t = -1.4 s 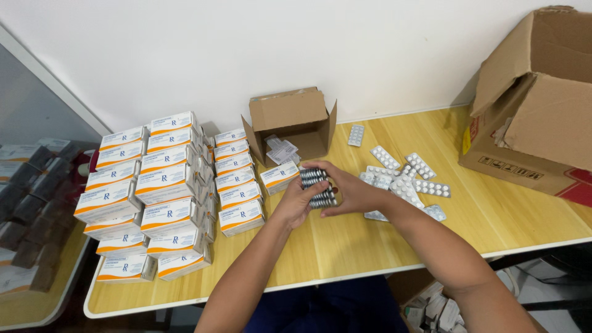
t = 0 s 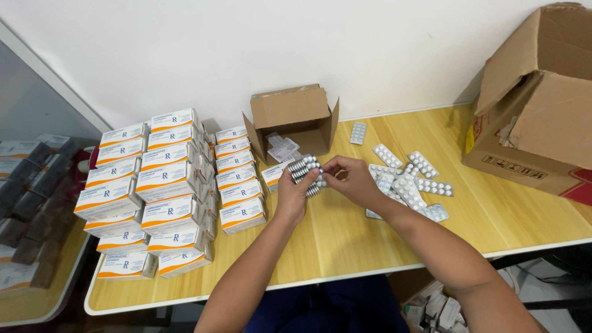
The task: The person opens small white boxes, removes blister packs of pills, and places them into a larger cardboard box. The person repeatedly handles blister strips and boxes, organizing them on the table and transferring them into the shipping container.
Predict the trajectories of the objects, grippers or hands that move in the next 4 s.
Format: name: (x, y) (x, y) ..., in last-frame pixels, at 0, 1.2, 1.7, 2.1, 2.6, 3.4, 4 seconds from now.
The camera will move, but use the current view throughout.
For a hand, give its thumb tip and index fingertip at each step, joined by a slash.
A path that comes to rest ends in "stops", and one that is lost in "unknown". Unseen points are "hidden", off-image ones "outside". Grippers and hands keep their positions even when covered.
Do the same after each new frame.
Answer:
right hand: (324, 176)/(323, 172) (317, 183)/(320, 170) (318, 182)/(321, 167) (313, 186)/(319, 162) (311, 192)/(315, 165) (323, 174)/(320, 166) (317, 186)/(319, 169)

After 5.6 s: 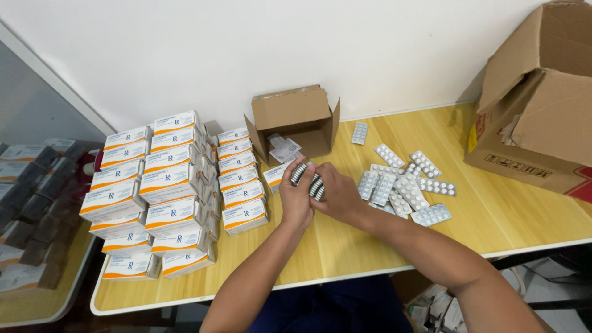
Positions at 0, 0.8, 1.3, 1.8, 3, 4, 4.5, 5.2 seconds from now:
stack of silver blister packs: (308, 181) (342, 188) (331, 173) (327, 172) (325, 170) (315, 156) (317, 166) (320, 171)
white and orange medicine box: (275, 177) (298, 157) (282, 152) (281, 151) (289, 157) (312, 167) (317, 168) (320, 173)
left hand: (311, 166)/(304, 157) (296, 173)/(302, 150) (296, 165)/(300, 151) (294, 165)/(299, 151) (300, 172)/(312, 169) (324, 174)/(303, 160) (325, 178)/(306, 154) (321, 187)/(311, 169)
right hand: (307, 197)/(314, 169) (348, 201)/(343, 179) (344, 182)/(323, 166) (331, 178)/(325, 165) (331, 165)/(321, 164) (326, 166)/(325, 144) (326, 176)/(325, 146) (325, 179)/(323, 156)

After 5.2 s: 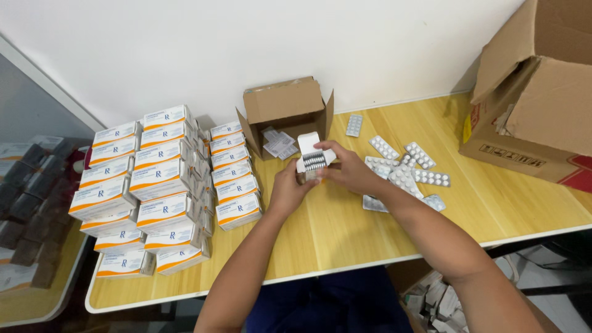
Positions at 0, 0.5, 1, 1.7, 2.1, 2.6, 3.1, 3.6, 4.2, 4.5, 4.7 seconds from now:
left hand: (315, 180)/(305, 162) (317, 171)/(309, 157) (312, 174)/(306, 162) (313, 174)/(309, 162) (315, 174)/(311, 163) (316, 175)/(313, 165) (316, 169)/(307, 151) (315, 172)/(292, 152) (317, 175)/(305, 156) (315, 174)/(298, 156) (315, 174)/(298, 155)
right hand: (320, 171)/(316, 148) (326, 164)/(322, 149) (324, 168)/(321, 152) (321, 169)/(322, 155) (319, 170)/(325, 156) (317, 169)/(326, 155) (319, 168)/(325, 141) (318, 169)/(325, 143) (321, 153)/(319, 151) (319, 162)/(317, 160) (318, 172)/(317, 168)

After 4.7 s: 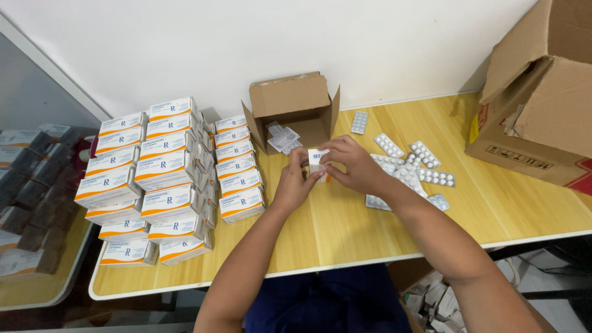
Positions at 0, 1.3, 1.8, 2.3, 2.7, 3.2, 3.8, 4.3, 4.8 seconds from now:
white and orange medicine box: (318, 165) (240, 218) (250, 221) stops
white and orange medicine box: hidden hidden hidden hidden hidden (315, 152) (329, 195) (394, 198) (371, 161)
white and orange medicine box: hidden hidden hidden hidden hidden hidden (341, 165) (426, 153) (313, 188)
left hand: (323, 172)/(306, 152) (265, 230)/(265, 211) (318, 225)/(326, 199) (348, 217)/(356, 197) (314, 207)/(314, 190) (310, 195)/(290, 171) (298, 189)/(304, 182) (355, 219)/(371, 198) (309, 205)/(301, 174)
right hand: (326, 170)/(325, 165) (318, 179)/(318, 167) (348, 127)/(346, 117) (386, 154)/(381, 151) (326, 159)/(326, 146) (311, 166)/(323, 136) (344, 175)/(338, 156) (410, 167)/(432, 139) (370, 190)/(370, 164)

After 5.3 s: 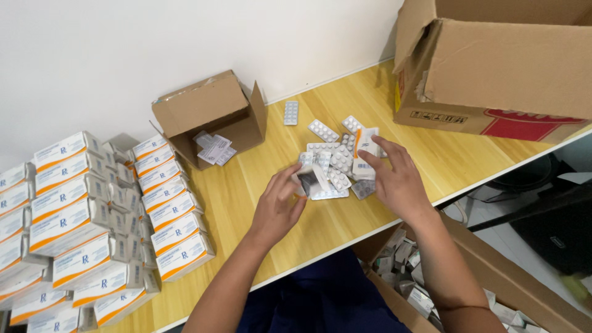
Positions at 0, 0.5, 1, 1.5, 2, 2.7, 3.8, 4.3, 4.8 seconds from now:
white and orange medicine box: (365, 154) (422, 164) (422, 164) (422, 164) (422, 164) (419, 153) (446, 148) stops
white and orange medicine box: (309, 179) (301, 169) (298, 157) (289, 168) (285, 165) (275, 166) (272, 162) stops
bunch of silver blister packs: (293, 169) (293, 169) (293, 169) (293, 169) (293, 169) (293, 169) (331, 157) (316, 152) (309, 158)
blister pack of white pills: (324, 130) (324, 130) (324, 130) (324, 130) (324, 130) (324, 130) hidden (369, 131) hidden
left hand: (309, 193)/(300, 176) (306, 182)/(300, 153) (304, 174)/(301, 164) (283, 180)/(298, 167) (284, 175)/(294, 161) (282, 180)/(305, 157) (317, 148)/(323, 145) (321, 148)/(318, 140) (305, 142)/(309, 135)
right hand: (380, 176)/(360, 153) (311, 167)/(313, 155) (325, 175)/(322, 165) (320, 181)/(309, 171) (321, 186)/(309, 189) (409, 172)/(412, 147) (337, 144)/(338, 144) (363, 138)/(371, 129) (359, 143)/(359, 132)

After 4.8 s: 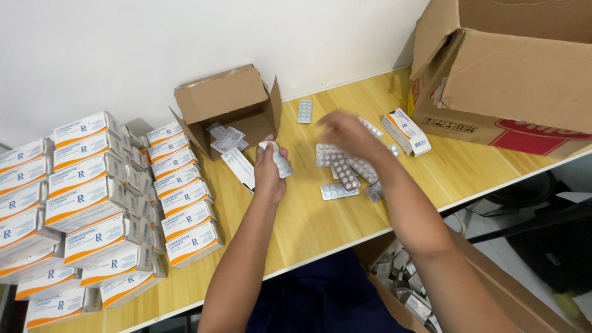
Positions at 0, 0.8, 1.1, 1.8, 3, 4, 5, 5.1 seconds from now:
bunch of silver blister packs: (277, 159) (280, 158) (274, 159) (273, 156) (300, 163) (310, 169) stops
left hand: (271, 144)/(274, 136) (281, 144)/(286, 146) (272, 145)/(277, 147) (275, 140)/(273, 140) (310, 148)/(312, 146) (325, 157)/(320, 155) (323, 159)/(312, 150) (326, 165)/(314, 151)
right hand: (323, 138)/(322, 126) (296, 154)/(292, 145) (301, 134)/(294, 118) (305, 155)/(298, 147) (357, 159)/(359, 149) (341, 172)/(344, 158) (327, 188)/(326, 176) (335, 189)/(333, 172)

